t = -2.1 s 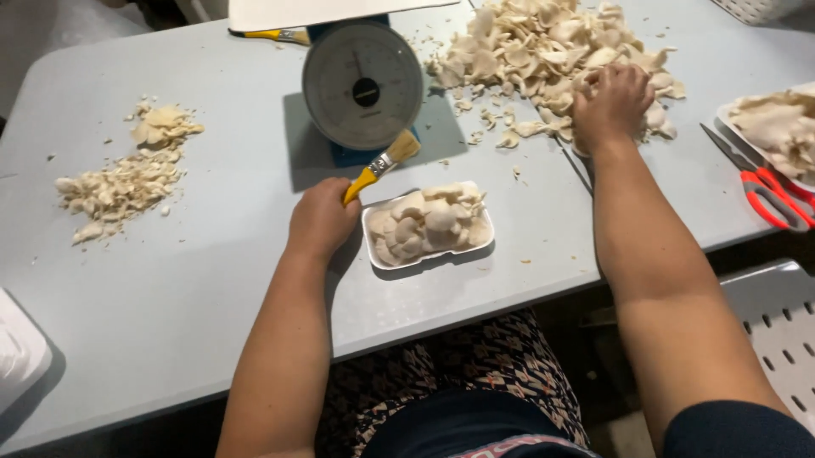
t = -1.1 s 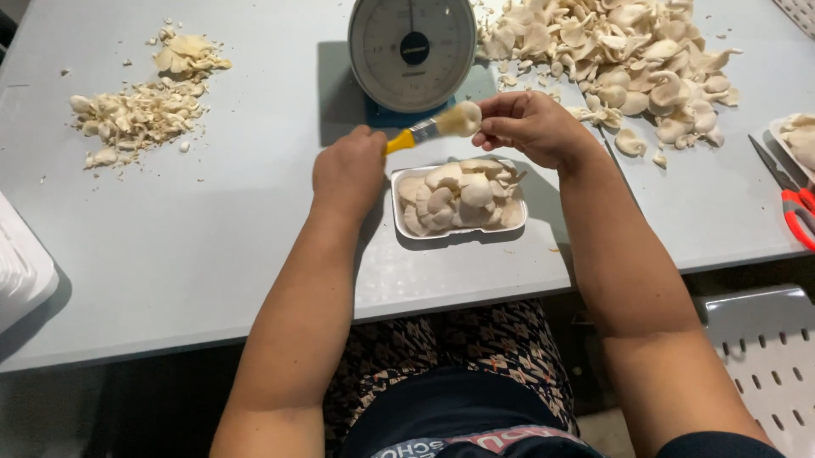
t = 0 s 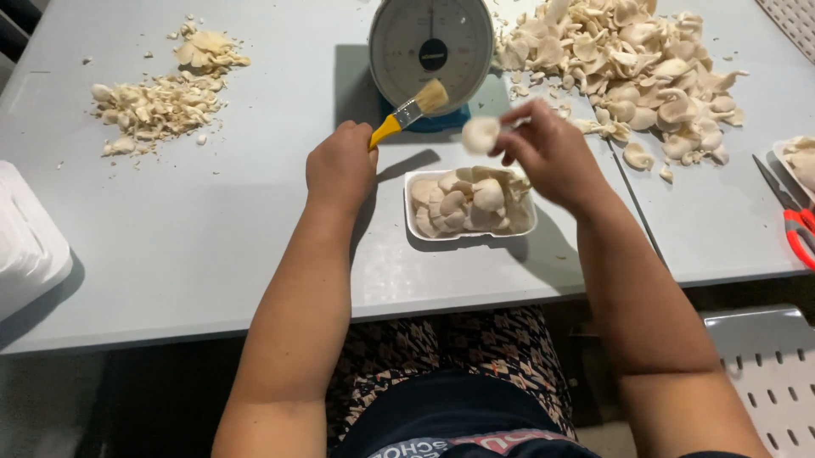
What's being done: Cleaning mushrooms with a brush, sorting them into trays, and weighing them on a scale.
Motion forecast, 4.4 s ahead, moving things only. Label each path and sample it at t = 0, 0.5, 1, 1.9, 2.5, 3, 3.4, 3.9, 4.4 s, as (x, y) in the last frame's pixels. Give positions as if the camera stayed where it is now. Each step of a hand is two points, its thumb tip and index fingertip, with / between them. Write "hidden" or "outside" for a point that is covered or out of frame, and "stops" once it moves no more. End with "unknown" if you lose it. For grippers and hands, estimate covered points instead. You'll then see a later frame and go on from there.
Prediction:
yellow-handled paintbrush: (404, 116) (402, 103) (354, 82) (339, 170) (301, 111) (283, 83) (291, 81) (294, 81) (299, 77)
white foam tray of mushrooms: (470, 205) (470, 205) (470, 205) (477, 198) (495, 148) outside outside outside outside
small white oyster mushroom: (481, 135) (470, 178) hidden hidden hidden hidden hidden hidden hidden
left hand: (367, 150)/(368, 154) (372, 144)/(373, 148) (361, 134)/(363, 129) (383, 192)/(378, 214) (352, 142)/(342, 155) (322, 93)/(325, 101) (329, 94)/(330, 101) (335, 97)/(330, 105) (338, 93)/(332, 105)
right hand: (496, 141)/(500, 125) (483, 166)/(492, 172) (554, 160)/(558, 159) (532, 206)/(534, 191) (567, 164)/(553, 150) outside outside outside (577, 13)/outside

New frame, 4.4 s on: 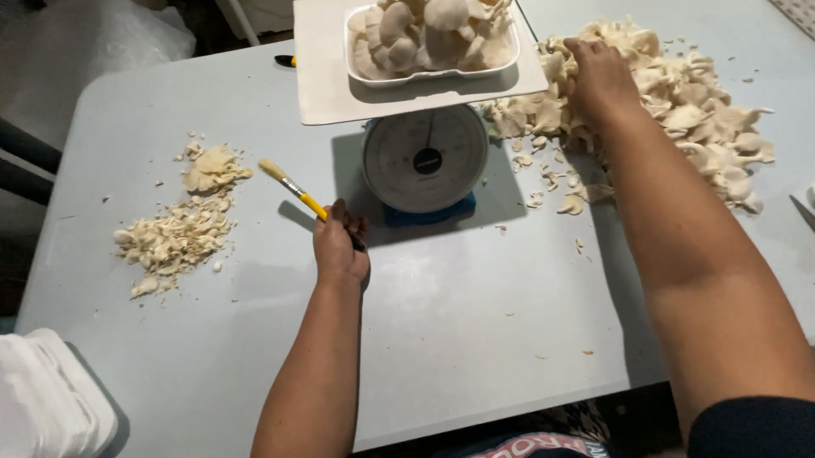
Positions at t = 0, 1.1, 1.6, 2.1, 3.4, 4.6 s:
yellow-handled paintbrush: (301, 195) (320, 224) (422, 244) (411, 237) (404, 232) (217, 266)
large white oyster mushroom: hidden (535, 164) (484, 280) (471, 276) (451, 294) (534, 180)
left hand: (340, 200)/(335, 214) (341, 223)/(328, 252) (392, 273)/(385, 269) (379, 262)/(375, 268) (374, 259)/(371, 263) (204, 314)/(183, 303)
right hand: (574, 84)/(568, 41) (556, 173)/(559, 156) (502, 229)/(490, 215) (502, 286)/(491, 299) (481, 285)/(476, 279) (557, 168)/(560, 160)

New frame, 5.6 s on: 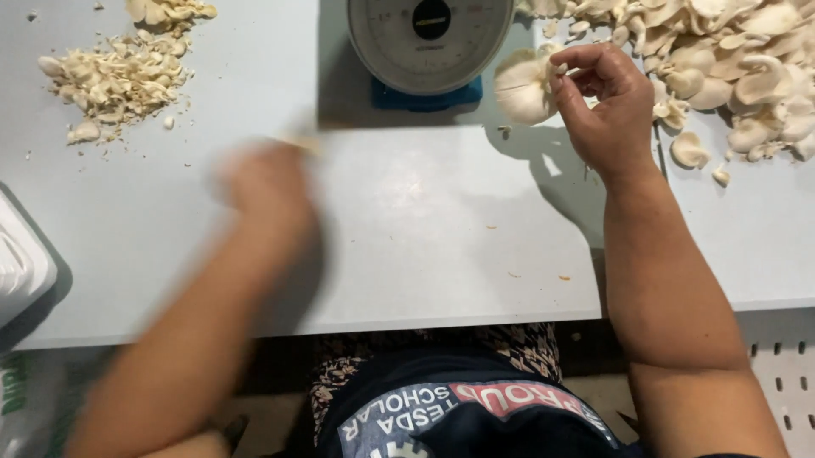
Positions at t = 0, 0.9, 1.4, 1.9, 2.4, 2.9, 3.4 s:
yellow-handled paintbrush: (293, 145) (370, 287) (320, 245) (481, 204) (305, 179) (423, 179) (443, 135)
large white oyster mushroom: (528, 87) (529, 86) (537, 84) (533, 84) (494, 121) (454, 149) (503, 96)
left hand: (285, 174)/(285, 174) (335, 317)/(325, 313) (288, 285)/(277, 285) (460, 242)/(442, 225) (291, 222)/(284, 241) (412, 209)/(380, 223) (422, 166)/(390, 180)
right hand: (562, 78)/(557, 65) (560, 76)/(560, 66) (570, 75)/(569, 62) (566, 72)/(569, 55) (517, 115)/(510, 94) (477, 147)/(467, 127) (535, 97)/(531, 72)

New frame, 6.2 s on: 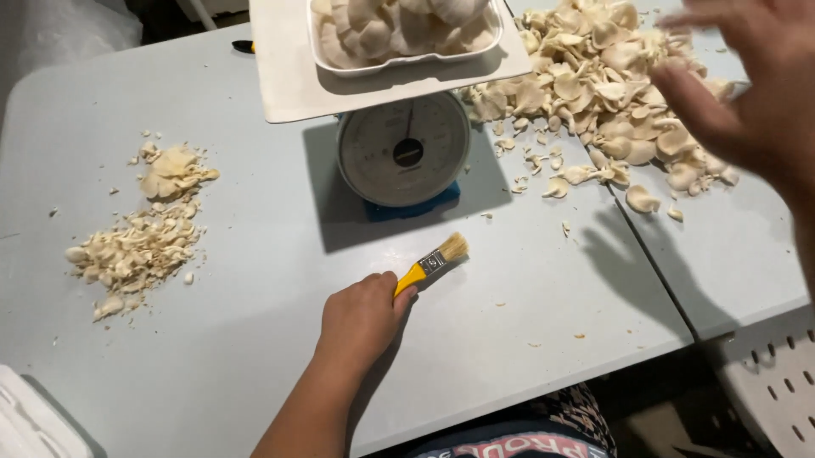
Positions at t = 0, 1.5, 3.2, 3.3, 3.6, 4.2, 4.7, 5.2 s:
yellow-handled paintbrush: (427, 267) (435, 251) (436, 266) (436, 267) stops
left hand: (411, 290)/(389, 302) (422, 279)/(404, 293) (418, 286)/(402, 299) (419, 288)/(402, 300) (418, 287)/(402, 301) (419, 288)/(401, 302) (421, 292)/(400, 306) (421, 294)/(399, 309)
right hand: (671, 83)/(686, 41) (508, 186)/(494, 167) unknown

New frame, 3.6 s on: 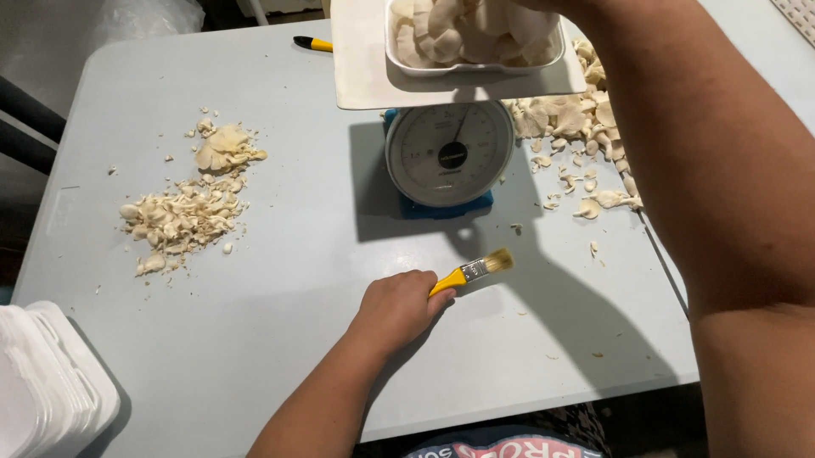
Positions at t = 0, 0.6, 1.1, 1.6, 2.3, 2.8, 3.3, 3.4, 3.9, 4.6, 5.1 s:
yellow-handled paintbrush: (469, 272) (469, 273) (468, 276) (465, 279) (469, 281) (466, 256) (458, 253) (448, 249) (447, 252) stops
round white oyster mushroom: hidden hidden hidden hidden hidden (580, 168) (491, 220) (495, 211) (488, 222) (490, 243) (492, 241)
left hand: (450, 288)/(431, 301) (450, 290)/(430, 301) (451, 294)/(428, 306) (450, 296)/(426, 309) (454, 298)/(430, 310) (451, 279)/(427, 294) (443, 272)/(422, 289) (433, 270)/(410, 286) (426, 275)/(406, 285) (420, 275)/(399, 288) (423, 276)/(406, 289)

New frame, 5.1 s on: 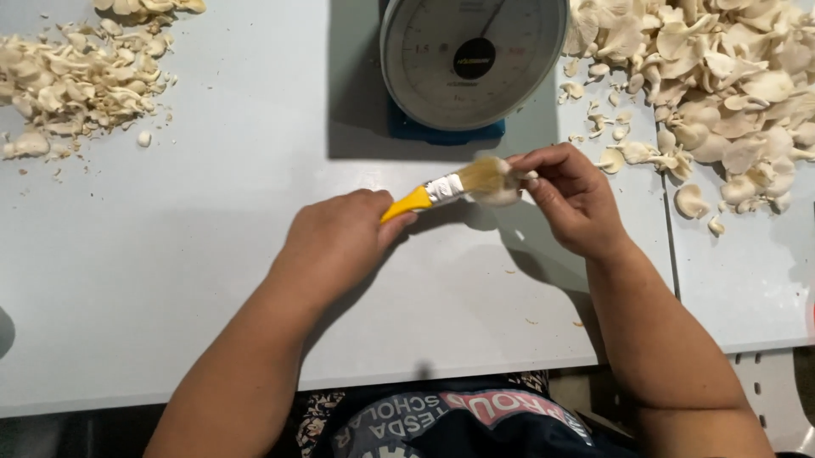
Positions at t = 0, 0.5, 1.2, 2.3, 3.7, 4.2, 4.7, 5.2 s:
yellow-handled paintbrush: (437, 192) (408, 166) (413, 167) (410, 192) (429, 207) (431, 216) stops
round white oyster mushroom: (497, 183) (467, 227) (457, 243) (501, 160) hidden hidden hidden hidden
left hand: (406, 215)/(382, 227) (382, 195)/(360, 214) (386, 195)/(364, 214) (386, 212)/(352, 230) (409, 225)/(374, 235) (411, 228)/(377, 241) (411, 233)/(374, 245) (413, 234)/(374, 247)
right hand: (527, 177)/(523, 164) (492, 221)/(483, 210) (480, 225)/(475, 214) (532, 169)/(534, 153) unknown

